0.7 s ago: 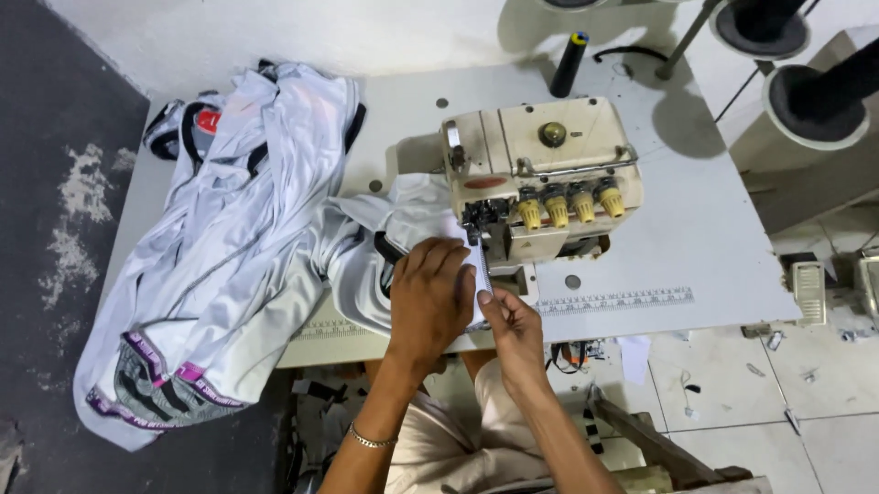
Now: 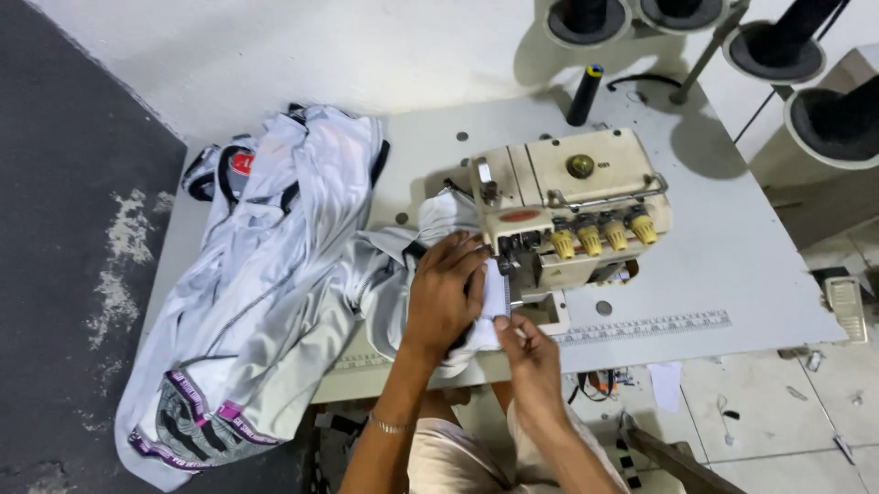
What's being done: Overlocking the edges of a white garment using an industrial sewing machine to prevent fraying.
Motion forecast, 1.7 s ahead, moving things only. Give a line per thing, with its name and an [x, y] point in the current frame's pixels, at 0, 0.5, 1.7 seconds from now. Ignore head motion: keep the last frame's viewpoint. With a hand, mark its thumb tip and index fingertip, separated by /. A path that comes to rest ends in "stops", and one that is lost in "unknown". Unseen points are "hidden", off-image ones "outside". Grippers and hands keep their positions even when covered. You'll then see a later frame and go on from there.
left hand: [480, 265]/[489, 252] [450, 260]/[447, 226] unknown
right hand: [498, 321]/[494, 318] [482, 316]/[485, 299] outside/[406, 485]

